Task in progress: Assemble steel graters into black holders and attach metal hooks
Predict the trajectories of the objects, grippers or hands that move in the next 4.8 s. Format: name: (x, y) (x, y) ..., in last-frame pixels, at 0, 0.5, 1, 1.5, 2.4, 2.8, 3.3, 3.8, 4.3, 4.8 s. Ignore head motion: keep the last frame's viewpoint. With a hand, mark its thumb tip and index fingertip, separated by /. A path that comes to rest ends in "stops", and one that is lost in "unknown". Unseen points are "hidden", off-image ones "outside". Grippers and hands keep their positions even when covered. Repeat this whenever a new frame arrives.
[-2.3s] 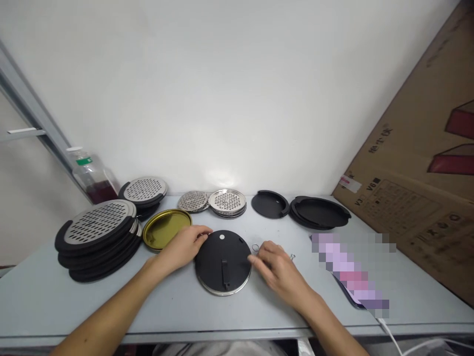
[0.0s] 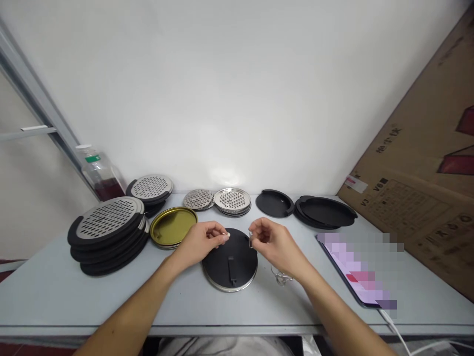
small metal hook: (250, 240) (238, 239) (232, 247) (233, 247) (235, 242) (234, 243) (237, 239) (236, 242) stops
small metal ring: (226, 233) (227, 242) (228, 252) (227, 252) (230, 244) (231, 243) (231, 240) (232, 243) (232, 242) (230, 248)
left hand: (230, 237)/(228, 238) (230, 244)/(231, 243) (232, 242)/(230, 254) (230, 244)/(228, 251) (228, 242)/(231, 242) (232, 245)/(234, 244) (229, 241)/(233, 235) (230, 242)/(236, 239) (231, 241)/(235, 240) (232, 244)/(234, 244)
right hand: (255, 239)/(250, 232) (240, 240)/(237, 238) (236, 251)/(228, 249) (238, 249)/(231, 244) (239, 245)/(232, 247) (237, 246)/(229, 245) (242, 241)/(235, 243) (240, 244)/(232, 245) (239, 244)/(229, 245) (238, 247)/(226, 245)

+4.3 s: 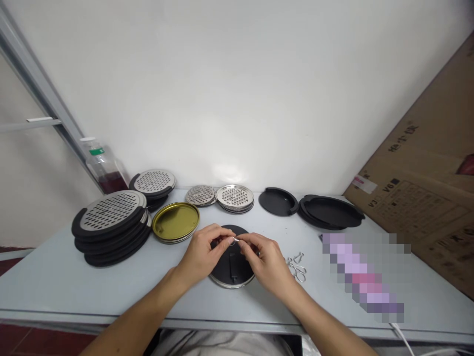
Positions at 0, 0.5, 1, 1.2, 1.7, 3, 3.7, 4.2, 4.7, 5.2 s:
small metal hook: (237, 239) (236, 241) (235, 244) (236, 242) (234, 242) (235, 236) (234, 242) (234, 264) (232, 255) (232, 273)
left hand: (232, 237)/(237, 236) (234, 241)/(235, 240) (233, 240)/(236, 240) (234, 240)/(235, 238) (233, 240)/(234, 239) (228, 231)/(231, 227) (232, 243)/(236, 242) (229, 268)/(232, 269) (227, 257)/(231, 260) (226, 273)/(229, 275)
right hand: (241, 240)/(231, 241) (240, 243)/(228, 241) (239, 245)/(230, 246) (239, 243)/(230, 243) (239, 250)/(232, 256) (239, 240)/(235, 251) (239, 247)/(232, 240) (244, 264)/(235, 268) (242, 256)/(235, 259) (245, 275)/(236, 276)

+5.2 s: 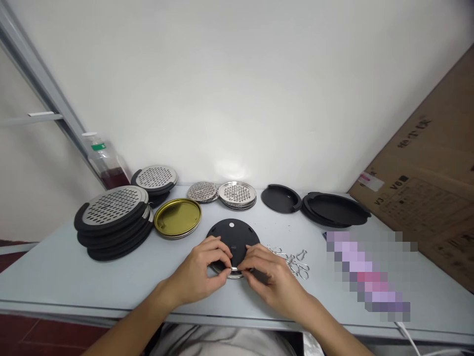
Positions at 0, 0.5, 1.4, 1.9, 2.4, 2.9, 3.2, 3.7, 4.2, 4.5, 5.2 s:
left hand: (229, 269)/(232, 271) (227, 268)/(232, 269) (228, 270)/(232, 277) (228, 271)/(230, 280) (230, 271)/(233, 282) (222, 261)/(225, 268) (225, 261)/(228, 262) (225, 263)/(230, 265) (226, 263)/(233, 263) (226, 265)/(234, 263) (226, 262)/(232, 270)
right hand: (248, 271)/(238, 272) (247, 269)/(237, 273) (250, 272)/(243, 279) (250, 272)/(244, 281) (251, 274)/(249, 281) (242, 266)/(235, 271) (242, 264)/(237, 267) stops

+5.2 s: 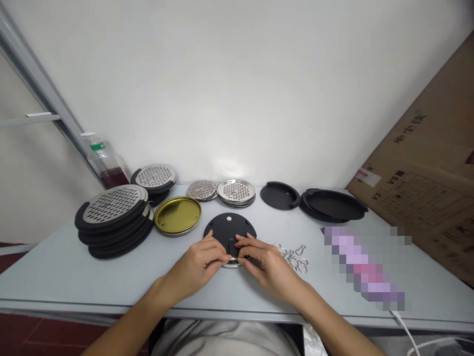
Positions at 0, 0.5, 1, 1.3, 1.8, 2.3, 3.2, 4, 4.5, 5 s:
left hand: (225, 257)/(231, 265) (225, 258)/(231, 267) (228, 259)/(232, 270) (230, 259)/(233, 269) (231, 260)/(236, 269) (231, 270)/(236, 241) (226, 268)/(235, 246) (223, 259)/(232, 256) (222, 258)/(228, 260) (221, 258)/(229, 263)
right hand: (243, 258)/(236, 262) (244, 259)/(236, 262) (247, 261)/(244, 265) (247, 260)/(245, 265) (247, 259)/(248, 264) (244, 257)/(243, 262) (242, 261)/(237, 264) (240, 260)/(234, 262) (239, 259)/(234, 264) (241, 261)/(232, 267)

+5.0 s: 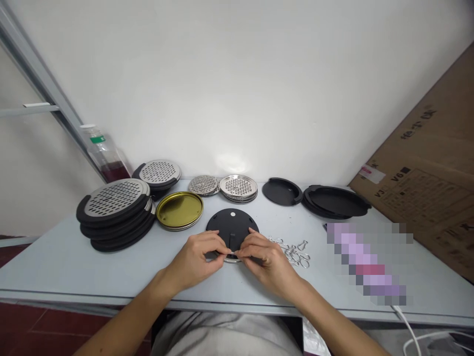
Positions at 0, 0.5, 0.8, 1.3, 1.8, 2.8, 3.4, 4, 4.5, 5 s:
round steel grater in black holder: (232, 234) (232, 234) (232, 234) (232, 234) (232, 234) (232, 234) (234, 230) (234, 232) (244, 235) (237, 233)
small metal hook: (232, 256) (233, 254) (232, 253) (234, 255) (236, 255) (244, 258) (246, 258) (239, 255) (241, 220) (235, 211)
left hand: (224, 252)/(232, 257) (224, 254)/(233, 259) (225, 254)/(232, 258) (225, 257)/(231, 263) (228, 258)/(237, 264) (229, 246)/(247, 239) (238, 257)/(245, 259) (240, 253)/(246, 256) (246, 224)/(252, 231) (244, 190)/(243, 203)
right hand: (244, 255)/(235, 261) (244, 255)/(233, 260) (244, 255)/(235, 261) (245, 256)/(237, 262) (244, 256)/(238, 263) (252, 262)/(251, 266) (251, 264)/(250, 266) (250, 268)/(242, 245) (259, 248)/(251, 223) (255, 243)/(254, 221)

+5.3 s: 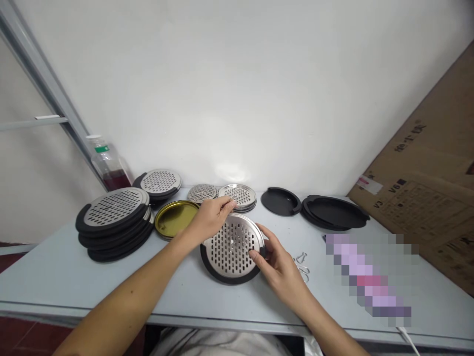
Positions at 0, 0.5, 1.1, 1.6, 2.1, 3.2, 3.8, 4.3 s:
round steel grater in black holder: (233, 248) (232, 257) (232, 258) (233, 257) (231, 262) stops
left hand: (237, 201)/(235, 214) (228, 208)/(232, 215) (232, 208)/(235, 209) (231, 207)/(236, 210) (234, 211)/(230, 216) (233, 221)/(234, 219) (221, 313)/(223, 233) (224, 304)/(223, 232)
right hand: (254, 251)/(256, 226) (250, 253)/(251, 230) (253, 252)/(252, 228) (255, 249)/(251, 228) (253, 251)/(249, 230) (237, 306)/(242, 238) (246, 299)/(246, 235) (243, 298)/(244, 233)

